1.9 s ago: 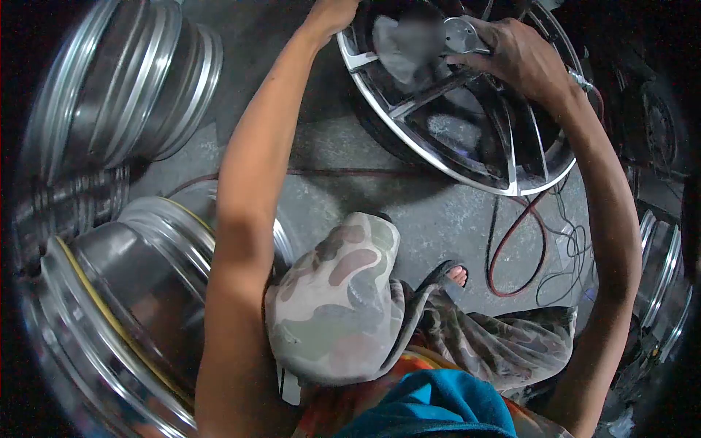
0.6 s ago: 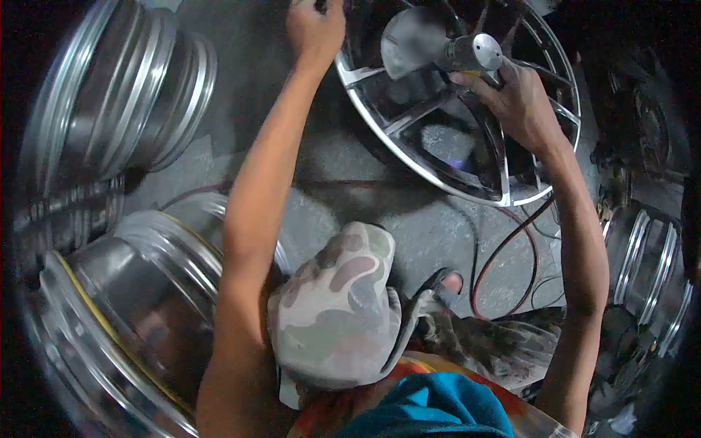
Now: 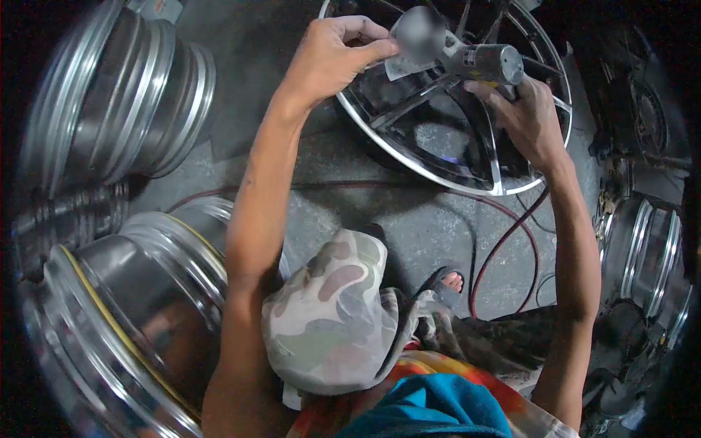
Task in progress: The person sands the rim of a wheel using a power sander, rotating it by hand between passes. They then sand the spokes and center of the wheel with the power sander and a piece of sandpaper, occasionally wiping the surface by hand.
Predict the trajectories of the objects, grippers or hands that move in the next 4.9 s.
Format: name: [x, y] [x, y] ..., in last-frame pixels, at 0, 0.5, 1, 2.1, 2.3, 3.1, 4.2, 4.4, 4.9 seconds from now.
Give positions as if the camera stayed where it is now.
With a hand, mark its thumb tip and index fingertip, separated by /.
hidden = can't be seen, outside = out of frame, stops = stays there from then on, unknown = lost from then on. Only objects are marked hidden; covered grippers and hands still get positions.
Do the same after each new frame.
silver pneumatic power sander: [482, 61] [487, 71] [487, 77] [425, 64] [426, 66] [442, 52] [444, 66] [430, 74] [419, 72]
gray sandpaper piece: [414, 42] [410, 17] [434, 21] [376, 41] [380, 37] [394, 21] [396, 32] [384, 47] [371, 49]
left hand: [395, 46]/[391, 45] [379, 6]/[382, 12] [405, 12]/[404, 28] outside [377, 17]/[367, 22] [374, 13]/[373, 20] [377, 15]/[374, 21] outside [341, 7]/[334, 19]
right hand: [482, 88]/[474, 71] [493, 101]/[500, 72] [487, 107]/[499, 84] [430, 90]/[438, 64] [431, 89]/[439, 63] [444, 81]/[463, 65] [444, 93]/[459, 78] [438, 96]/[446, 77] [426, 95]/[442, 80]

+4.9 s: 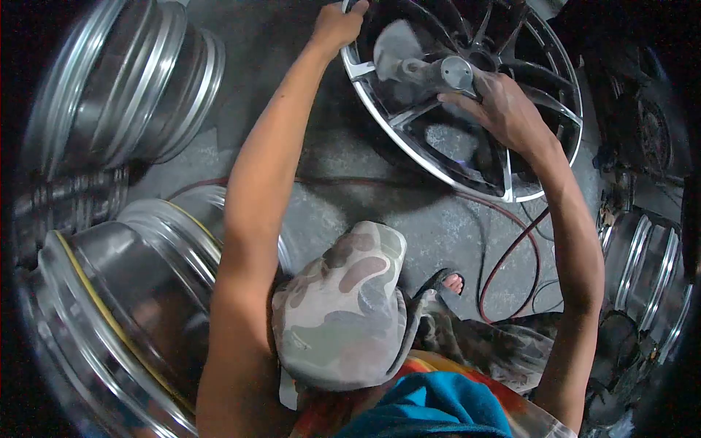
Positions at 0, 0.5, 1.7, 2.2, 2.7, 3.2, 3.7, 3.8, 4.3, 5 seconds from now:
silver pneumatic power sander: [441, 73] [426, 68] [433, 69] [446, 73] [457, 76] [463, 81] [450, 66] [449, 65] [431, 69] [410, 69]
gray sandpaper piece: [395, 46] [384, 44] [393, 45] [397, 47] [406, 40] [375, 30] [402, 34] [400, 35] [382, 48] [362, 48]
left hand: [364, 1]/[354, 13] outside/[355, 14] outside/[345, 2] [393, 20]/[380, 24] [406, 32]/[392, 34] [363, 13]/[357, 18] [393, 22]/[391, 35] [391, 24]/[384, 34] outside outside
right hand: [448, 98]/[463, 84] [435, 91]/[450, 75] [442, 93]/[459, 78] [449, 103]/[460, 81] [457, 109]/[469, 89] [466, 113]/[474, 87] [456, 96]/[474, 83] [454, 94]/[471, 81] [439, 94]/[449, 75] [419, 97]/[437, 74]

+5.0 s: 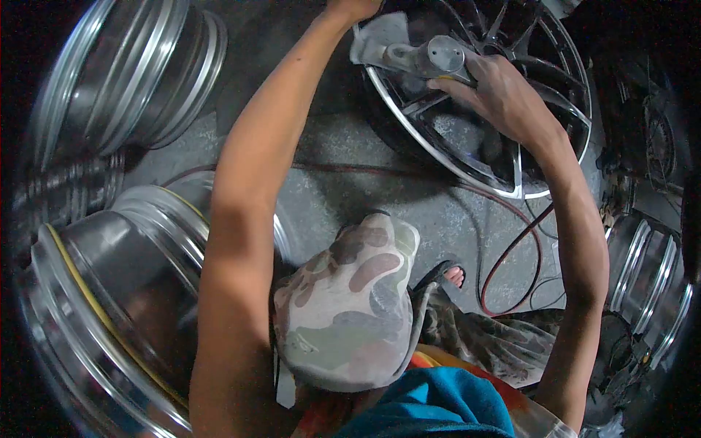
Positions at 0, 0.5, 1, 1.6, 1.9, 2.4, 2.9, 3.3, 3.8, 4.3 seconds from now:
silver pneumatic power sander: [429, 58] [437, 62] [437, 59] [442, 59] [451, 57] [450, 63] [445, 60] [470, 59] [574, 198] [571, 241]
gray sandpaper piece: [380, 33] [389, 38] [392, 35] [397, 37] [412, 34] [408, 35] [405, 32] [429, 29] [531, 129] [537, 169]
right hand: [438, 87]/[456, 65] [447, 87]/[460, 65] [448, 89]/[469, 73] [451, 86]/[466, 72] [462, 86]/[473, 58] [459, 90]/[472, 53] [455, 86]/[466, 48] [479, 93]/[495, 73] [558, 223]/[573, 193] [553, 272]/[576, 234]

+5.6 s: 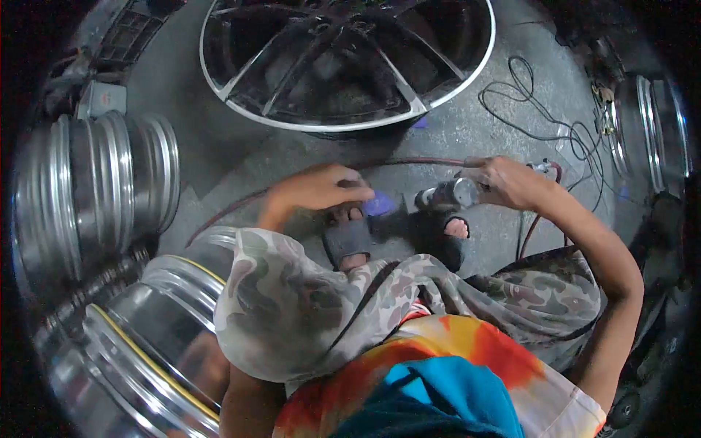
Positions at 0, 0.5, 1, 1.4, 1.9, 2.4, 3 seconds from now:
silver pneumatic power sander: [456, 193] [458, 157] [415, 135] stops
purple sandpaper piece: [379, 204] [388, 196] [436, 169] [403, 170] [322, 109] [319, 110] [328, 117]
left hand: [372, 191]/[368, 197] [380, 205]/[375, 187] [431, 194]/[421, 183] [296, 154]/[298, 148] [217, 33]/[203, 39] stops
right hand: [480, 199]/[466, 176] [468, 168]/[470, 155] [421, 176]/[431, 163] [411, 180]/[412, 159] [325, 114]/[341, 109] [312, 115]/[326, 105] [321, 121]/[343, 112]

